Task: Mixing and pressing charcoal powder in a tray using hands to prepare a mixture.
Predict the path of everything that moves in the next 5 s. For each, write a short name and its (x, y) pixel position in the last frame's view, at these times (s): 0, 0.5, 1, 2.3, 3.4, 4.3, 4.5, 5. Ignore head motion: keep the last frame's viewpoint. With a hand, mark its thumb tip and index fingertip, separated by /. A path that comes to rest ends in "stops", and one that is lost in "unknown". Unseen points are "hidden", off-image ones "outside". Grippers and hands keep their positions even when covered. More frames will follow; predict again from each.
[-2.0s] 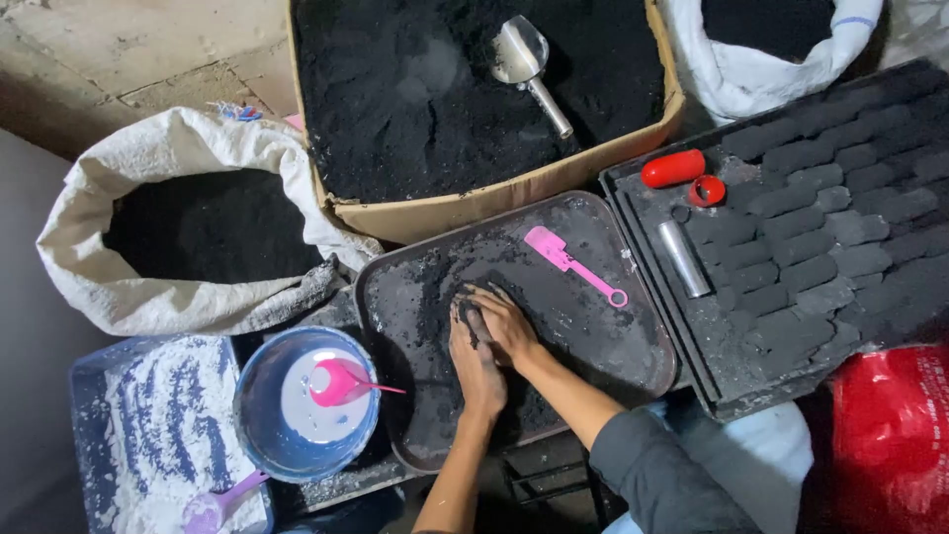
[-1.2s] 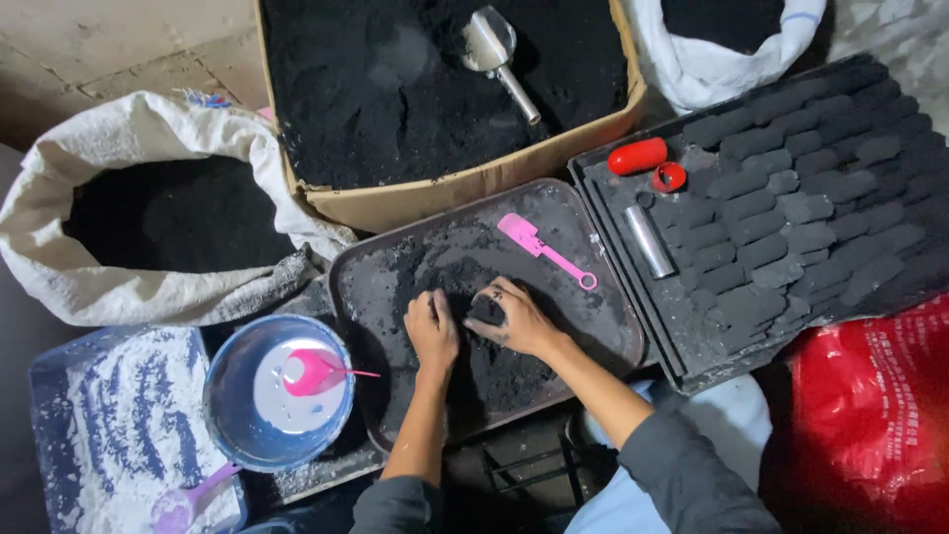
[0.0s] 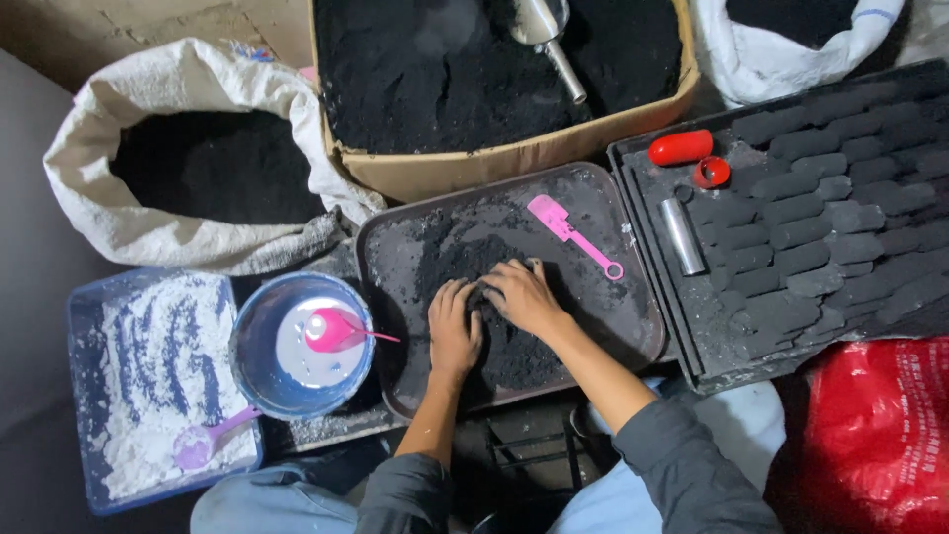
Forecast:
damp black charcoal mixture: (480, 304) (491, 301) (496, 307) (501, 311) (491, 307) (465, 286) stops
left hand: (474, 311)/(472, 284) (458, 317)/(465, 285) (463, 306)/(470, 292) (463, 307)/(469, 290) (447, 312)/(459, 291) (449, 325)/(418, 316) (458, 305)/(426, 291) (444, 273)/(462, 255)
right hand: (485, 291)/(485, 283) (529, 298)/(521, 283) (524, 298)/(522, 292) (528, 353)/(548, 295) (517, 394)/(514, 306) (484, 342)/(478, 264) (488, 250)/(482, 231) (482, 303)/(476, 273)

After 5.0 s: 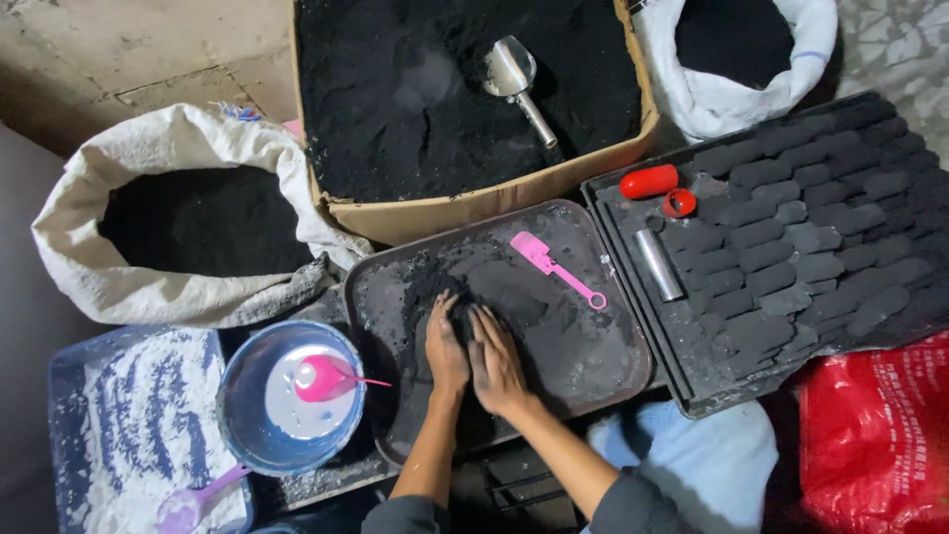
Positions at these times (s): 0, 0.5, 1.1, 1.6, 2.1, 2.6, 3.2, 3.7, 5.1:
damp black charcoal mixture: (463, 323) (459, 322) (457, 339) (460, 340) (462, 333) (473, 330) (468, 334) (461, 344) (458, 338)
left hand: (436, 313)/(452, 294) (431, 325)/(454, 338) (431, 358)/(420, 335) (440, 334)/(432, 304) (459, 344)/(430, 314) (465, 352)/(431, 321) (454, 353)/(420, 324) (456, 352)/(419, 323) (456, 353)/(440, 320)
right hand: (474, 341)/(467, 311) (458, 313)/(473, 332) (424, 288)/(422, 272) (479, 374)/(468, 338) (463, 346)/(452, 303) (489, 324)/(501, 289) (482, 296)/(487, 262) (448, 326)/(441, 297) (457, 323)/(443, 304)

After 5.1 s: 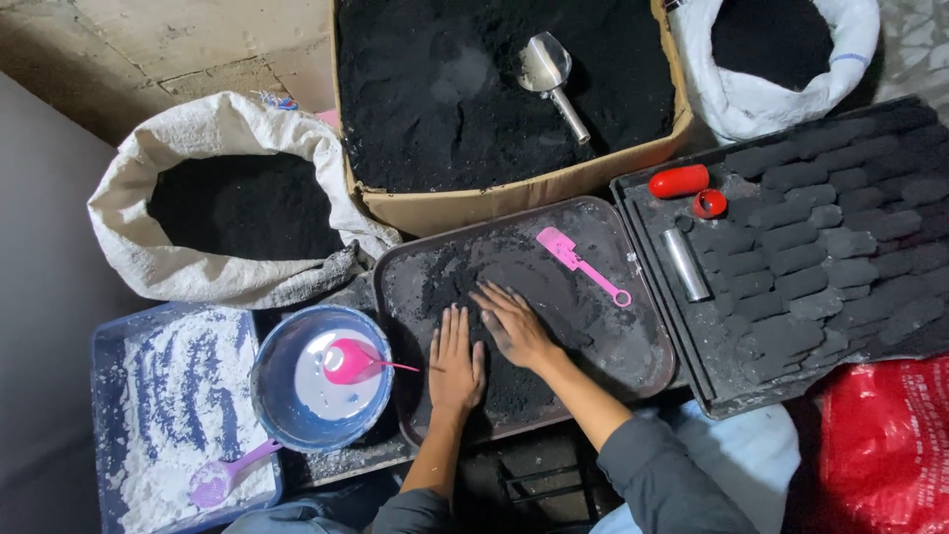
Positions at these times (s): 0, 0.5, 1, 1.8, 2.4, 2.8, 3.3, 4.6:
damp black charcoal mixture: (483, 329) (484, 336) (497, 344) (479, 333) (477, 329) (492, 314) (477, 320) (487, 319)
left hand: (481, 344)/(466, 311) (473, 347)/(469, 326) (467, 344)/(468, 319) (464, 343)/(453, 321) (451, 347)/(434, 320) (456, 344)/(439, 317) (459, 340)/(440, 316) (468, 339)/(463, 313)
right hand: (483, 314)/(469, 295) (482, 321)/(485, 317) (505, 392)/(514, 328) (491, 321)/(480, 309) (443, 317)/(433, 297) (491, 384)/(487, 344) (468, 311)/(475, 276) (493, 355)/(478, 319)

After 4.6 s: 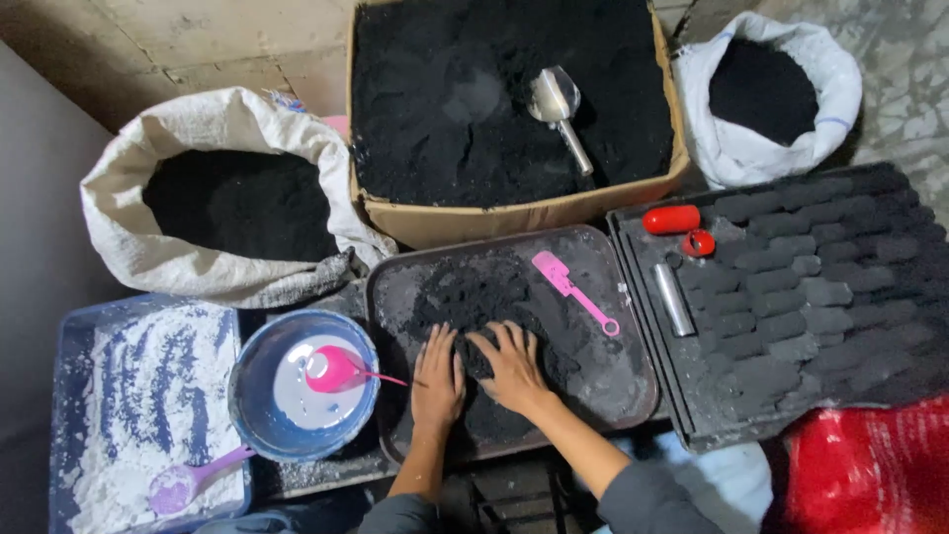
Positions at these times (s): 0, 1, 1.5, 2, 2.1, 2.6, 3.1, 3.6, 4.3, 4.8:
damp black charcoal mixture: (477, 338) (472, 339) (481, 339) (468, 355) (470, 352) (468, 345) (483, 347) (470, 351) stops
right hand: (481, 375)/(469, 337) (469, 351)/(467, 329) (502, 306)/(508, 279) (474, 376)/(469, 341) (472, 369)/(469, 338) (464, 348)/(468, 327) (511, 334)/(513, 307) (463, 363)/(474, 324) (428, 315)/(423, 310) (453, 340)/(441, 320)

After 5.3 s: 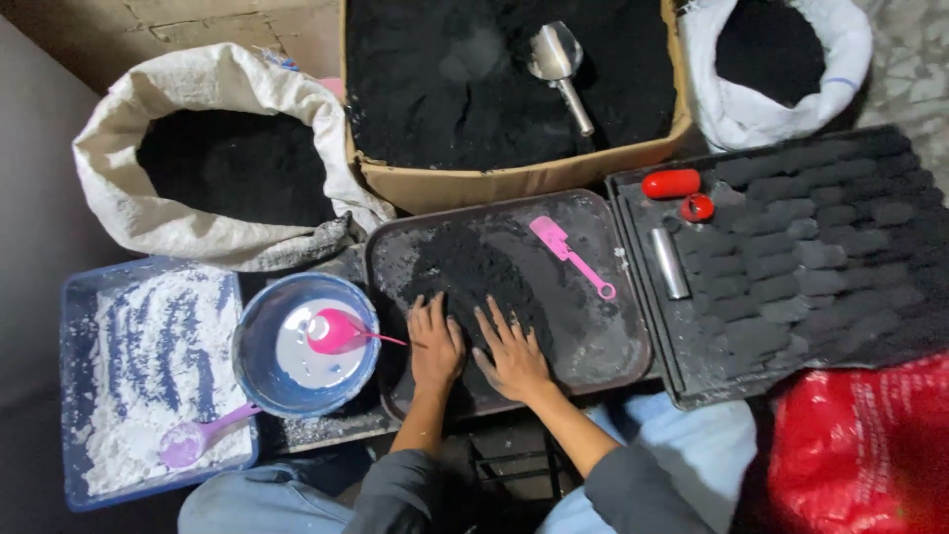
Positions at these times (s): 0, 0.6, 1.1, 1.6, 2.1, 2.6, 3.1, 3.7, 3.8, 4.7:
left hand: (448, 321)/(440, 292) (447, 308)/(415, 277) (467, 300)/(466, 277) (473, 282)/(469, 309) (446, 326)/(435, 304) (461, 299)/(460, 273) (459, 304)/(454, 276) (470, 335)/(440, 321) (466, 326)/(436, 310) (470, 286)/(469, 312)
right hand: (476, 349)/(474, 308) (497, 339)/(507, 306) (479, 296)/(472, 281) (476, 285)/(489, 307) (462, 249)/(451, 242) (478, 326)/(470, 290) (463, 287)/(472, 295) (470, 265)/(459, 268) (464, 273)/(454, 279) (489, 290)/(495, 315)

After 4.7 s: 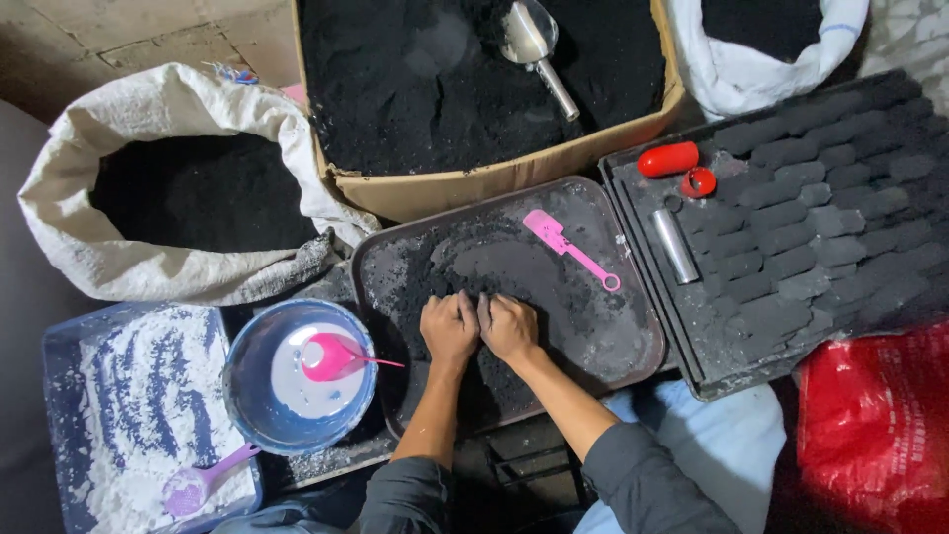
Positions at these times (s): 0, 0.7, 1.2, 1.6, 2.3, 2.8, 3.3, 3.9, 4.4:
left hand: (462, 293)/(464, 321) (448, 295)/(452, 272) (453, 284)/(460, 272) (452, 320)/(448, 300) (433, 316)/(421, 289) (442, 305)/(458, 280) (430, 291)/(446, 296) (444, 338)/(424, 312) (452, 308)/(463, 283)
right hand: (483, 295)/(493, 320) (473, 372)/(480, 289) (473, 301)/(469, 288) (486, 363)/(491, 295) (465, 326)/(452, 303) (461, 325)/(465, 293) (450, 300)/(463, 293) (481, 254)/(459, 254) (478, 334)/(469, 313)

